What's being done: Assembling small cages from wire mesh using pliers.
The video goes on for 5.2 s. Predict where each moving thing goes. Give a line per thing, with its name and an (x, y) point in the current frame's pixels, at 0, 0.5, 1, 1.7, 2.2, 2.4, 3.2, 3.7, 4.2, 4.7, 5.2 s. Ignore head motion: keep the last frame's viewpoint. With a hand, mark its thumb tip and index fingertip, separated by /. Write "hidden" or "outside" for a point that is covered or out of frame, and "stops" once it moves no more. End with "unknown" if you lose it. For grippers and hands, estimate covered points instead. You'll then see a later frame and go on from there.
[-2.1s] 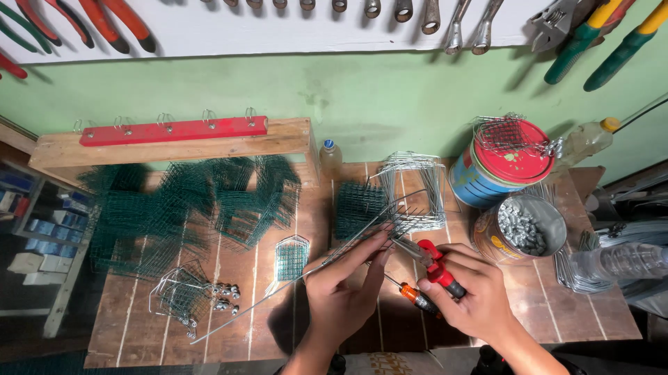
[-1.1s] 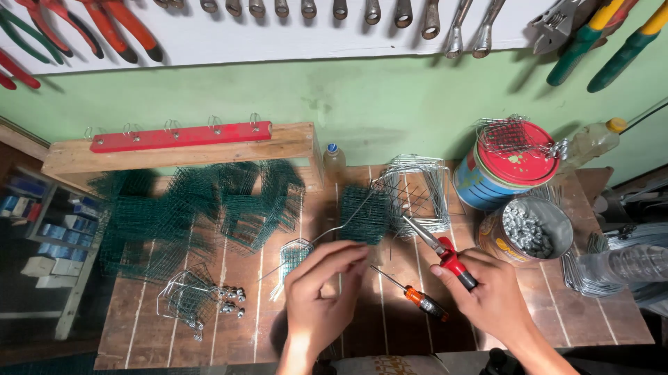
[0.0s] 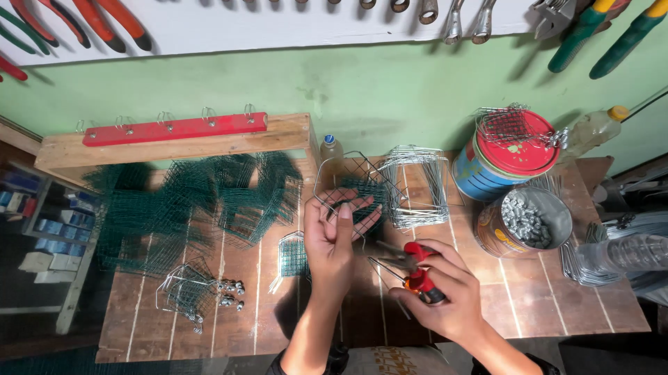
red-handled needle-nose pliers: (414, 267) (428, 262) (465, 247) (500, 241) (428, 248) (428, 236) (433, 199) (432, 197) (409, 223) (408, 246) (414, 247)
bent wire frame with mesh panel: (353, 196) (349, 203) (354, 212) (340, 205) (340, 200) (343, 197) (372, 211) (372, 205) (336, 187) (341, 194) (344, 204)
left hand: (346, 209)/(340, 193) (345, 220)/(312, 190) (359, 234)/(355, 200) (353, 228)/(338, 193) (355, 230)/(333, 193) (359, 234)/(337, 193) (381, 246)/(364, 205) (383, 227)/(372, 200) (344, 213)/(332, 186) (355, 225)/(341, 193) (363, 229)/(350, 199)
right hand: (393, 293)/(411, 271) (437, 274)/(439, 267) (475, 257)/(480, 251) (485, 256)/(494, 247) (426, 271)/(434, 264) (412, 259)/(417, 248) (406, 244)/(412, 206) (400, 222)/(419, 237) (403, 244)/(397, 242) (400, 271)/(408, 268) (409, 269)/(417, 265)

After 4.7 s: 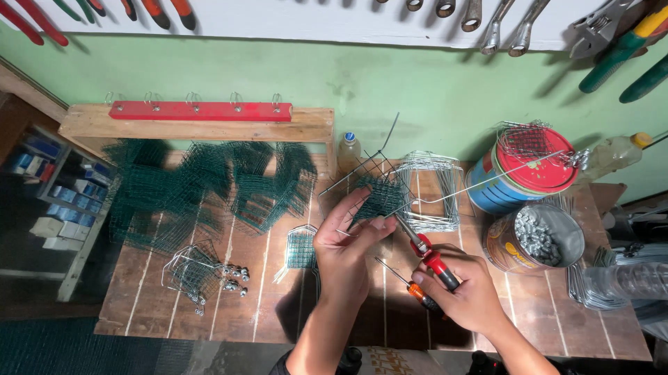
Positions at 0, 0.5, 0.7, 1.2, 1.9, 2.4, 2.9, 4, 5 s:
red-handled needle-nose pliers: (426, 252) (433, 254) (436, 250) (440, 247) (445, 257) (433, 266) (439, 264) (447, 267) (452, 274)
bent wire frame with mesh panel: (365, 194) (367, 204) (371, 199) (377, 198) (374, 201) (386, 210) (379, 212) (383, 225) (408, 237)
left hand: (378, 225)/(365, 192) (384, 231)/(374, 199) (384, 231)/(376, 194) (387, 228)/(376, 192) (387, 231)/(373, 197) (396, 233)/(388, 216) (394, 235)/(381, 214) (396, 257)/(383, 216) (402, 281)/(398, 227)
right hand: (417, 276)/(425, 275) (426, 275)/(434, 272) (430, 270)/(435, 263) (434, 265)/(442, 259) (436, 277)/(446, 268) (433, 285)/(428, 288) (432, 287)/(441, 281) (449, 275)/(458, 269) (454, 264)/(466, 264)

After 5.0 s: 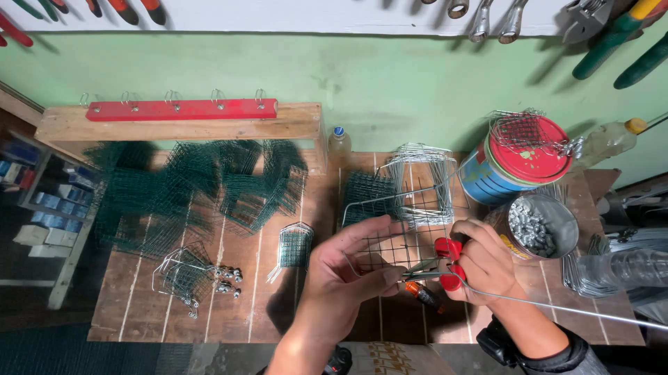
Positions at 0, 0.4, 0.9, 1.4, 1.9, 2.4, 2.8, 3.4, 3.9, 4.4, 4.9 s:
red-handled needle-nose pliers: (443, 265) (439, 266) (445, 262) (455, 246) (423, 259) (422, 253) (424, 254) (423, 259) (424, 260) (431, 249) (424, 257)
bent wire frame with mesh panel: (397, 229) (395, 226) (398, 224) (378, 209) (361, 187) (359, 186) (363, 188) (369, 190) (372, 192) (374, 199) (404, 238)
left hand: (391, 274)/(386, 220) (394, 270)/(385, 217) (370, 242)/(385, 207) (371, 260)/(371, 204) (370, 240)/(353, 194) (368, 238)/(350, 195) (373, 239)/(354, 195) (379, 238)/(360, 197) (376, 239)/(362, 197) (378, 251)/(361, 190) (379, 280)/(384, 216)
right hand: (444, 254)/(457, 254) (436, 261)/(445, 255) (429, 268)/(449, 261) (443, 263)/(459, 256) (419, 279)/(428, 270) (417, 274)/(427, 267) (418, 272)/(431, 267) (422, 281)/(424, 277) (423, 284)/(424, 278) (428, 261)/(441, 249) (423, 249)/(433, 246)

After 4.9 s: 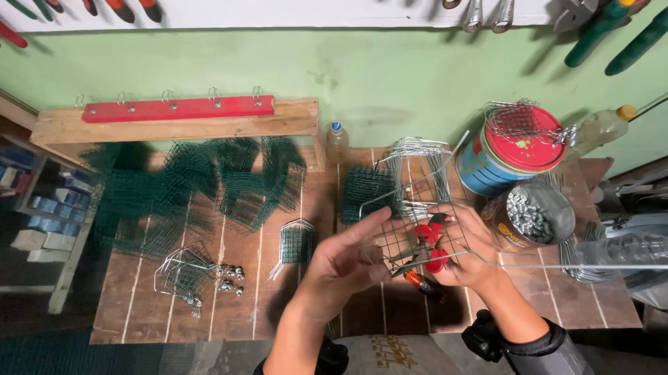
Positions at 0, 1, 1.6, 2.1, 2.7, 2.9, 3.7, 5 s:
bent wire frame with mesh panel: (409, 231) (391, 215) (387, 208) (382, 203) (412, 223) (423, 226) (424, 227) (390, 213)
left hand: (385, 273)/(389, 209) (385, 269)/(369, 212) (384, 254)/(371, 212) (384, 255)/(361, 201) (390, 270)/(388, 205) (397, 274)/(400, 210) (397, 273)/(403, 211) (386, 258)/(380, 207)
right hand: (426, 242)/(436, 239) (410, 264)/(431, 260) (417, 266)/(435, 263) (426, 262)/(432, 259) (438, 245)/(440, 241) (441, 239)/(453, 246) (440, 250)/(453, 254) (431, 247)/(431, 240)

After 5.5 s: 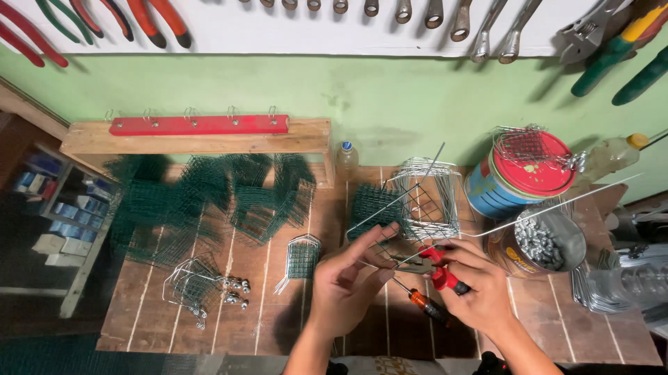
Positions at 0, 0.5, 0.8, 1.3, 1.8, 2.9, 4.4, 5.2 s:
red-handled needle-nose pliers: (433, 268) (431, 270) (431, 275) (431, 274) (435, 275) (431, 279) (452, 202) (448, 202)
bent wire frame with mesh panel: (397, 229) (403, 238) (405, 239) (400, 228) (405, 233) (405, 239) (370, 250) (362, 242)
left hand: (389, 275)/(381, 228) (395, 280)/(390, 233) (394, 279)/(393, 235) (395, 275)/(383, 225) (398, 283)/(387, 232) (395, 276)/(395, 235) (337, 232)/(361, 222) (324, 237)/(349, 214)
right hand: (438, 280)/(443, 275) (437, 286)/(440, 278) (436, 288)/(441, 283) (433, 288)/(430, 282) (441, 288)/(449, 283) (438, 295)/(437, 290) (435, 230)/(439, 233) (428, 228)/(427, 219)

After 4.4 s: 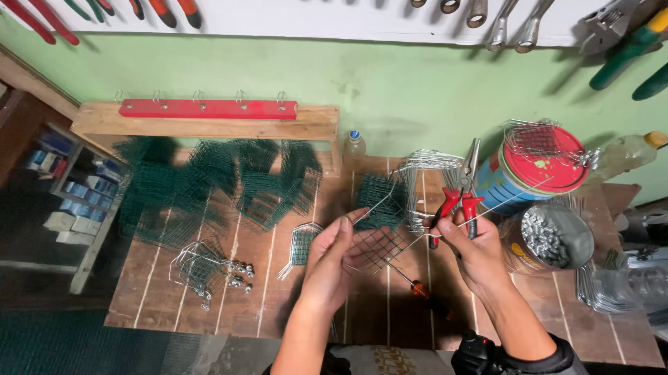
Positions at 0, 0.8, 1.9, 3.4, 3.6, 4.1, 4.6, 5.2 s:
red-handled needle-nose pliers: (461, 196) (458, 195) (449, 194) (459, 197) (462, 197) (450, 196) (447, 197) (435, 201)
bent wire frame with mesh panel: (376, 240) (368, 231) (362, 237) (369, 237) (368, 235) (363, 218) (362, 223) (359, 218)
left hand: (343, 220)/(368, 211) (330, 224)/(357, 203) (354, 232)/(357, 212) (363, 238)/(369, 223) (360, 237)/(366, 223) (372, 237)/(356, 202) (385, 238)/(379, 216) (381, 232)/(375, 211)
right hand: (442, 223)/(447, 226) (436, 220)/(435, 211) (426, 222)/(427, 221) (435, 220)/(438, 226) (435, 215)/(437, 208) (428, 217)/(429, 216) (426, 218)/(424, 215) (417, 225)/(416, 207)

